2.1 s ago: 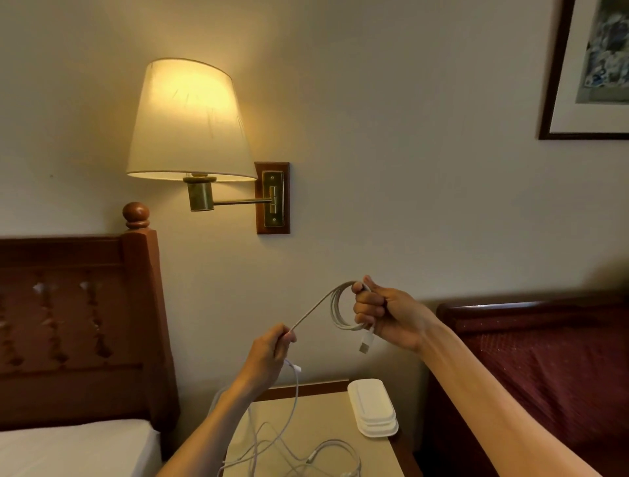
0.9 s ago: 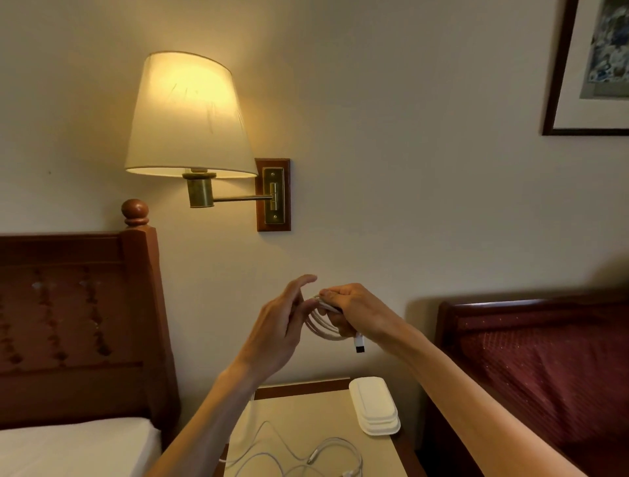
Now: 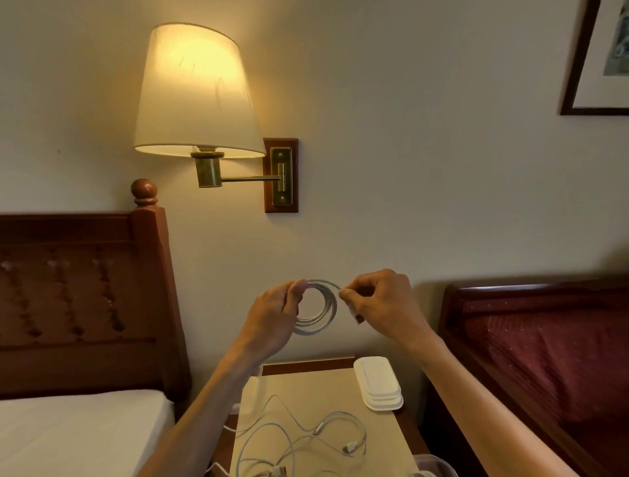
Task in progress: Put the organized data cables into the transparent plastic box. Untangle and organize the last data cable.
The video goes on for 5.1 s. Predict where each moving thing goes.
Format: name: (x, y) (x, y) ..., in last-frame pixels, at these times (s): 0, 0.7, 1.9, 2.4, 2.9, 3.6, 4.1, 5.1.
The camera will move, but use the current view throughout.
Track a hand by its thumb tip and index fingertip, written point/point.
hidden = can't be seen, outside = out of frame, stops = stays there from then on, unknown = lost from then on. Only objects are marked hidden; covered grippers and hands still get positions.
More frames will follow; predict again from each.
white USB cable: (314, 307) (323, 318) (319, 324) (323, 324) (322, 351) outside outside outside
long white data cable: (263, 438) (263, 438) (263, 438) (263, 438) (263, 438) (263, 438) (263, 438) outside
left hand: (303, 280)/(304, 308) (303, 287)/(297, 317) (305, 334)/(316, 326) (325, 326)/(325, 335) (306, 349)/(294, 361) outside outside outside
right hand: (339, 290)/(339, 295) (331, 307)/(346, 303) (334, 303)/(320, 292) (336, 302)/(325, 290) (338, 332)/(330, 319) outside/(297, 474) outside (373, 468)/(370, 466)

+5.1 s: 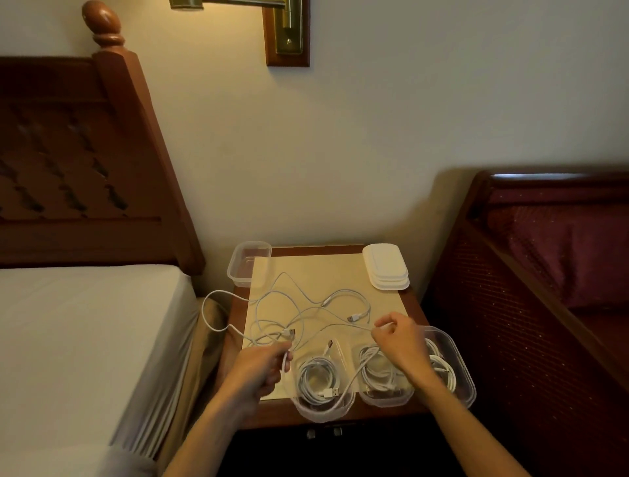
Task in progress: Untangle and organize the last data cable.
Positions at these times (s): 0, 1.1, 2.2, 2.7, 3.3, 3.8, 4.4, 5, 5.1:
long white data cable: (280, 337) (294, 278) (244, 304) (244, 304) (244, 304) (287, 300) (313, 50) (317, 117) (318, 80)
transparent plastic box: (250, 264) (250, 264) (246, 243) (254, 349) (251, 383) (253, 396) (253, 396) hidden hidden
left hand: (291, 342)/(292, 358) (288, 286)/(294, 291) (263, 350)/(250, 338) (237, 354)/(236, 338) (235, 379)/(229, 364) (291, 305)/(299, 289) (305, 63)/(314, 76) (279, 122)/(262, 75) (308, 101)/(294, 49)
right hand: (378, 331)/(374, 330) (356, 303)/(350, 288) (268, 252)/(266, 250) (282, 360)/(275, 348) (279, 369)/(279, 366) (354, 300)/(358, 304) (364, 213)/(355, 222) (352, 89)/(355, 93) (343, 89)/(345, 91)

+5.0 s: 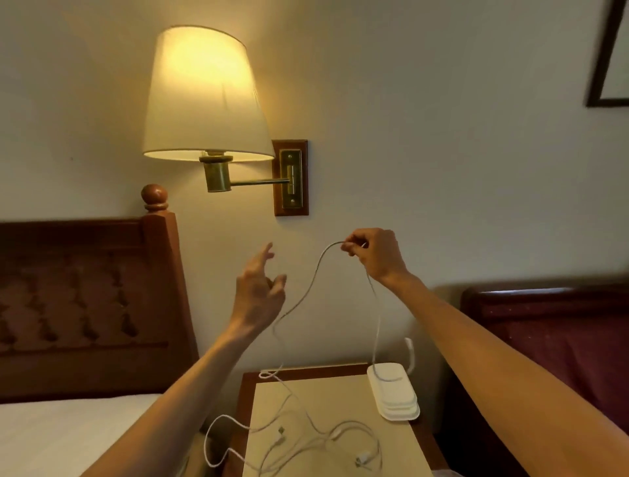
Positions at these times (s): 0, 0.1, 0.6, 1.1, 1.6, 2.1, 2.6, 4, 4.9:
long white data cable: (314, 275) (315, 256) (300, 236) (329, 266) (299, 236) (348, 262) (363, 268) (378, 223) (374, 272)
left hand: (284, 274)/(272, 240) (307, 261)/(296, 226) (260, 216)/(265, 212) (327, 270)/(334, 261) (247, 239)/(260, 240) (339, 308)/(321, 325) (361, 263)/(352, 266) (312, 277)/(312, 301) (345, 256)/(345, 272)
right hand: (342, 244)/(344, 247) (335, 246)/(336, 246) (358, 289)/(351, 303) (342, 257)/(338, 281) (377, 257)/(376, 277) (386, 214)/(370, 228) (355, 245)/(351, 275) (391, 194)/(394, 208) (372, 238)/(375, 257)

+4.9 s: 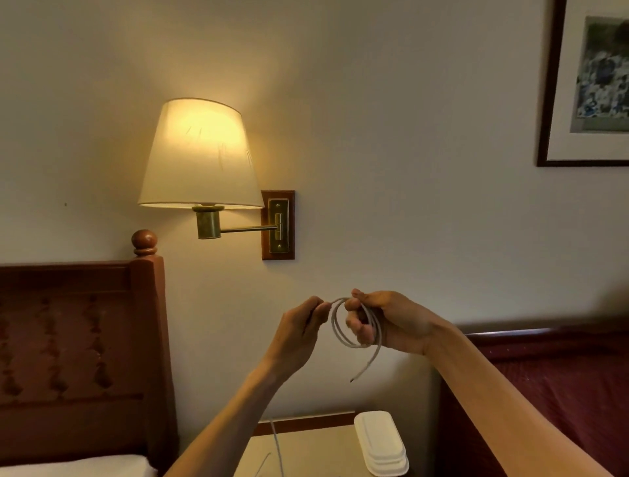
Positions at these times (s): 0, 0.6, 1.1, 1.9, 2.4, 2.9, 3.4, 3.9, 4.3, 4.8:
long white data cable: (353, 324) (391, 289) (356, 310) (370, 274) (343, 309) (356, 272) (338, 320) (336, 337) (356, 318) (360, 319)
left hand: (328, 305)/(328, 320) (369, 332)/(362, 343) (338, 285)/(339, 295) (327, 334)/(324, 352) (321, 286)/(323, 297) (303, 341)/(307, 360) (328, 331)/(319, 350) (310, 333)/(315, 348) (315, 360)/(314, 379) (304, 362)/(312, 369)
right hand: (352, 288)/(355, 306) (391, 247)/(381, 266) (362, 281)/(349, 305) (373, 245)/(363, 263) (348, 284)/(335, 308) (374, 243)/(369, 255) (333, 301)/(332, 319) (341, 304)/(334, 326) (371, 291)/(366, 299) (373, 293)/(365, 306)

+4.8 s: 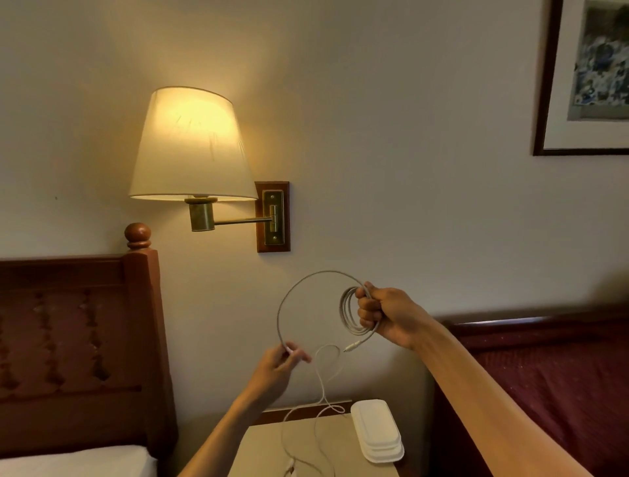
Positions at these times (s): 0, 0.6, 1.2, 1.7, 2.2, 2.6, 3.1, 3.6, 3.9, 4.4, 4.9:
long white data cable: (354, 310) (348, 285) (323, 314) (312, 311) (312, 309) (315, 317) (296, 309) (303, 312) (292, 314) (291, 322) (284, 371)
left hand: (299, 352)/(307, 360) (275, 334)/(276, 347) (293, 296)/(295, 293) (293, 298)/(306, 295) (297, 298)/(310, 300) (299, 294)/(314, 319) (273, 285)/(288, 307) (278, 288)/(297, 310) (268, 290)/(287, 311) (267, 291)/(285, 315) (272, 362)/(288, 369)
right hand: (367, 284)/(359, 296) (355, 260)/(339, 269) (325, 283)/(316, 307) (320, 275)/(318, 303) (323, 272)/(314, 298) (323, 279)/(320, 304) (318, 309)/(314, 315) (312, 303)/(320, 304) (305, 305)/(310, 301) (305, 349)/(300, 319) (304, 352)/(288, 368)

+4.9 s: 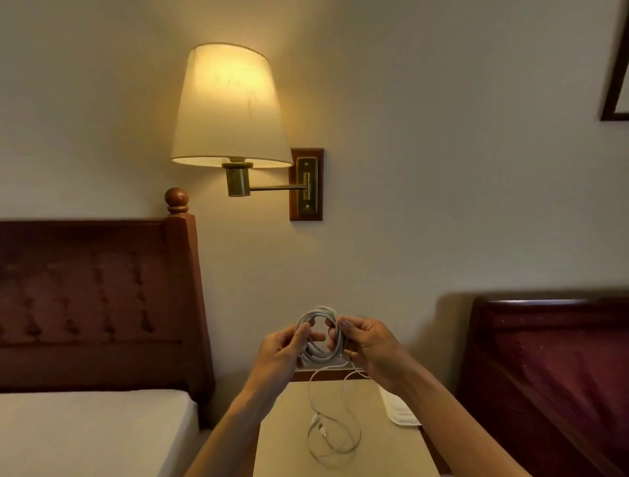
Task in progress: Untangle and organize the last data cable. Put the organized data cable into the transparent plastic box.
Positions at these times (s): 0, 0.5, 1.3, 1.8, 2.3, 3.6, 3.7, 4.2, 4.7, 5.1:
long white data cable: (320, 335) outside outside outside hidden hidden hidden hidden hidden hidden
thin white data cable: (332, 413) (332, 413) (326, 406) (326, 389) (323, 308) (383, 269) (380, 268) (377, 256) (399, 258) (375, 274)
left hand: (309, 326)/(324, 334) outside outside (274, 420)/(275, 403) (322, 274)/(330, 273) (372, 265)/(368, 269) (365, 254)/(362, 259) (337, 256)/(341, 274) (390, 280)/(382, 295) (359, 239)/(356, 254)
right hand: (341, 318)/(325, 333) outside (330, 453)/(326, 425) (316, 381)/(316, 377) (360, 283)/(349, 289) (376, 245)/(369, 267) (377, 248)/(366, 273) (389, 229)/(400, 232) (386, 223)/(379, 247) (375, 241)/(368, 270)

